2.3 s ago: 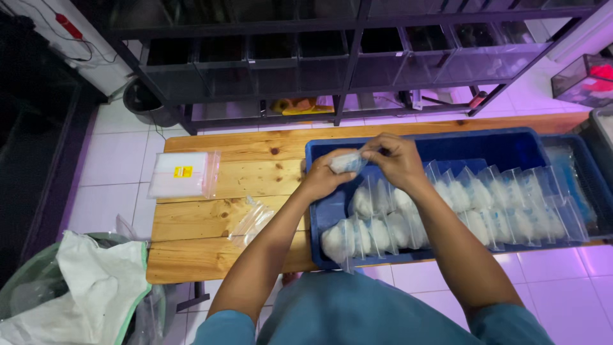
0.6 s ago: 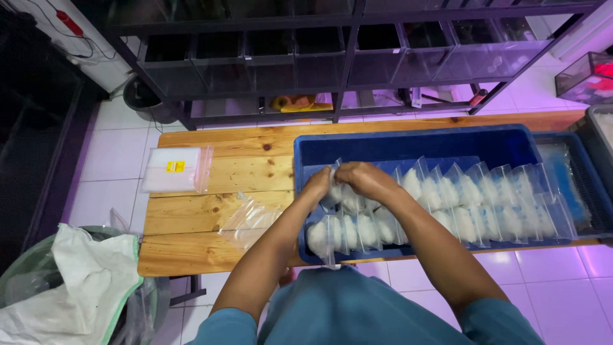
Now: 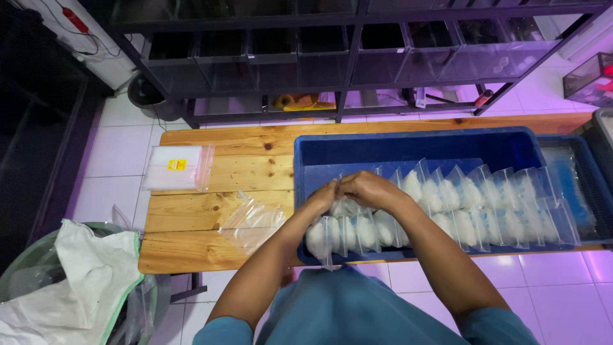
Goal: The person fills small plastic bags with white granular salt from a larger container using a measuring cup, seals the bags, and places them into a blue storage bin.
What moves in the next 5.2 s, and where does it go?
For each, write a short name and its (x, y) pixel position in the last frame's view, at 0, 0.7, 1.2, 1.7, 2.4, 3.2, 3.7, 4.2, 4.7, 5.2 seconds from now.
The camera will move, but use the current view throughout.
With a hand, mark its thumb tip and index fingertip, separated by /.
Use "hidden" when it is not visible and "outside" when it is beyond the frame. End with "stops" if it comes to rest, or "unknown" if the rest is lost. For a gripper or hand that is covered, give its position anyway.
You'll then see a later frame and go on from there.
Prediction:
filled plastic bag of salt: (335, 199) (339, 198) (347, 195) stops
left hand: (334, 178)/(338, 186) (344, 174)/(333, 173) (407, 213)/(407, 201) (465, 216)/(460, 197) (554, 197)/(558, 188) outside (610, 202)/(598, 207) (539, 221)/(541, 200) (544, 209)/(545, 208) outside
right hand: (345, 198)/(344, 199) (366, 193)/(360, 187) (414, 227)/(415, 226) (505, 227)/(483, 207) outside/(574, 204) outside outside outside outside (604, 202)/(582, 193)

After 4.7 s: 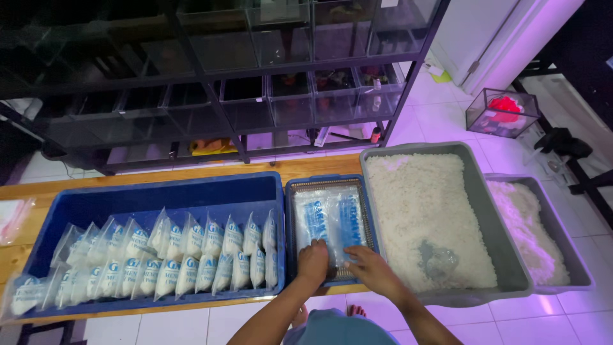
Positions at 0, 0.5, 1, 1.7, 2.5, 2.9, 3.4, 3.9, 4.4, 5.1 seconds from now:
clear plastic bag with blue print: hidden (331, 243) (343, 238) (334, 245) (334, 246) (328, 241) (328, 253) (349, 252) (420, 234) (420, 251)
left hand: (318, 250)/(322, 248) (328, 238)/(326, 234) (334, 274)/(337, 259) (324, 232)/(322, 228) (339, 245)/(335, 241) (330, 244)/(330, 244) (324, 246)/(319, 250) (352, 261)/(356, 240) (461, 264)/(467, 222) (474, 273)/(465, 234)
right hand: (345, 263)/(344, 251) (335, 243)/(333, 234) (345, 210)/(342, 206) (336, 255)/(333, 245) (344, 249)/(344, 246) (333, 251)/(333, 251) (338, 250)/(326, 245) (357, 259)/(356, 243) (456, 260)/(452, 237) (466, 268)/(461, 248)

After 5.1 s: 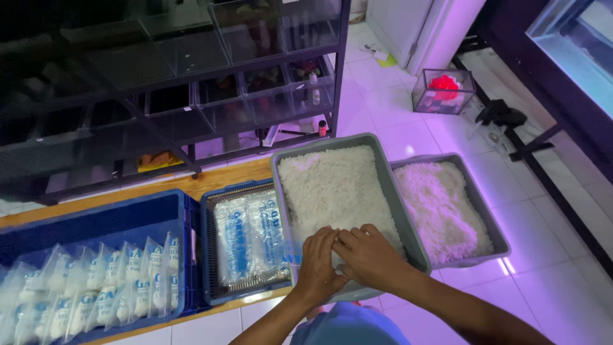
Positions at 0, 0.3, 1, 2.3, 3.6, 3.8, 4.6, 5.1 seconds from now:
clear plastic bag with blue print: (299, 255) (321, 249) (311, 243) (320, 255) (324, 258) (324, 256) (341, 236) (335, 246)
clear plastic measuring cup: (351, 255) (351, 255) (349, 250) (345, 222) (356, 246) (361, 246) (357, 224) (369, 224)
left hand: (350, 269)/(337, 232) (337, 259)/(318, 232) (297, 231)/(294, 213) (340, 263)/(313, 234) (341, 278)/(318, 237) (342, 272)/(321, 238) (356, 240)/(330, 218) (353, 254)/(326, 224)
right hand: (345, 265)/(337, 247) (348, 222)/(348, 219) (358, 255)/(350, 241) (347, 225)/(346, 206) (380, 239)/(364, 233) (379, 250)/(365, 235) (366, 237)/(352, 229) (373, 224)/(360, 214)

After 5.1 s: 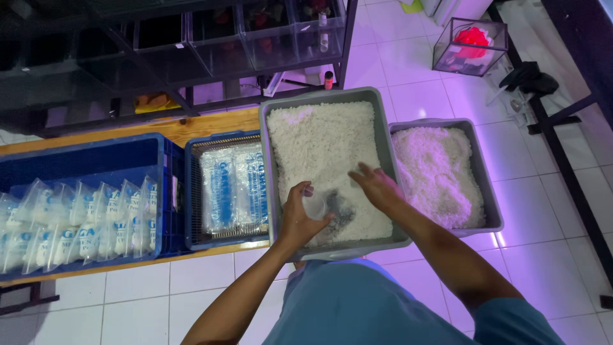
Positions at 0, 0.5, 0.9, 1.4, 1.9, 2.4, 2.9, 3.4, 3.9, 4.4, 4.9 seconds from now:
clear plastic bag with blue print: (315, 205) (316, 208) (323, 197) (317, 201) (307, 206) (308, 207) (310, 205) (319, 199) (312, 206) (301, 214) (319, 205)
clear plastic measuring cup: (358, 186) (356, 195) (337, 177) (348, 165) (347, 201) (343, 205) (349, 201) (330, 189) (352, 178) (333, 213) (339, 188)
left hand: (333, 215)/(308, 182) (332, 219)/(308, 186) (339, 207)/(314, 180) (332, 204)/(314, 187) (323, 209)/(303, 191) (325, 211)/(304, 191) (325, 212)/(306, 190) (333, 210)/(316, 181) (331, 226)/(306, 184) (322, 231)/(302, 196) (335, 215)/(317, 188)
right hand: (363, 186)/(350, 174) (362, 199)/(357, 177) (342, 187)/(342, 164) (353, 185)/(349, 150) (364, 192)/(346, 187) (363, 199)/(349, 197) (358, 210)/(350, 189) (339, 198)/(321, 194) (365, 179)/(350, 163) (338, 221)/(327, 202) (348, 199)/(329, 183)

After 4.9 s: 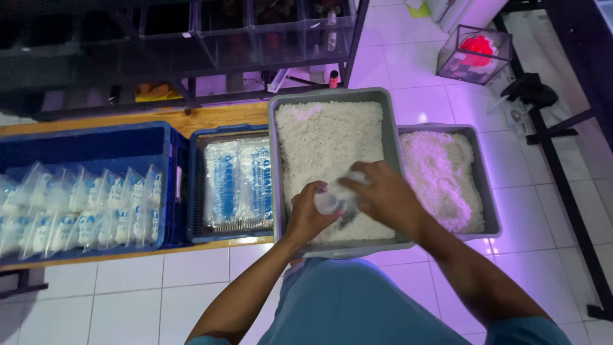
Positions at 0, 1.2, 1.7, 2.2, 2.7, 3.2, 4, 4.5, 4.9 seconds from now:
clear plastic bag with blue print: (326, 202) (314, 207) (327, 200) (320, 203) (312, 203) (324, 200) (310, 204) (315, 207) (320, 200)
clear plastic measuring cup: (349, 186) (344, 209) (339, 192) (357, 195) (349, 213) (339, 187) (332, 203) (356, 184) (332, 190)
left hand: (341, 214)/(325, 185) (331, 222)/(311, 188) (342, 214)/(324, 181) (336, 212)/(316, 183) (330, 213)/(308, 184) (339, 211)/(320, 180) (327, 217)/(307, 186) (330, 217)/(312, 188) (336, 212)/(318, 182)
right hand: (357, 198)/(340, 180) (354, 218)/(343, 200) (345, 198)/(329, 194) (377, 192)/(363, 188) (360, 223)/(347, 205) (349, 199)/(329, 185) (339, 213)/(325, 196) (358, 195)/(350, 168) (338, 204)/(323, 203)

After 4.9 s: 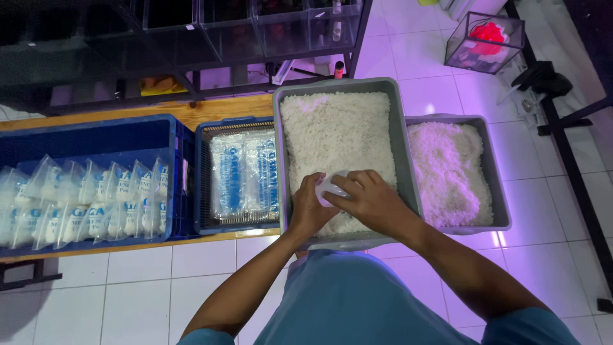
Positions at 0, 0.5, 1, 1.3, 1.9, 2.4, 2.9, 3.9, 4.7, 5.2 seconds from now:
clear plastic measuring cup: (338, 183) (347, 196) (356, 192) (347, 181) (355, 183) (354, 204) (342, 179) (341, 201) (334, 184) (352, 200)
left hand: (341, 205)/(323, 175) (337, 208)/(317, 178) (334, 208)/(316, 178) (341, 208)/(323, 177) (337, 207)/(318, 178) (337, 207)/(317, 178) (342, 203)/(323, 174) (333, 205)/(310, 177) (339, 206)/(322, 175) (334, 207)/(315, 178)
right hand: (344, 197)/(328, 196) (360, 196)/(343, 189) (366, 200)/(354, 179) (358, 197)/(340, 174) (378, 179)/(361, 173) (362, 215)/(353, 196) (353, 193)/(333, 178) (344, 211)/(332, 195) (336, 196)/(324, 197) (370, 210)/(354, 196)

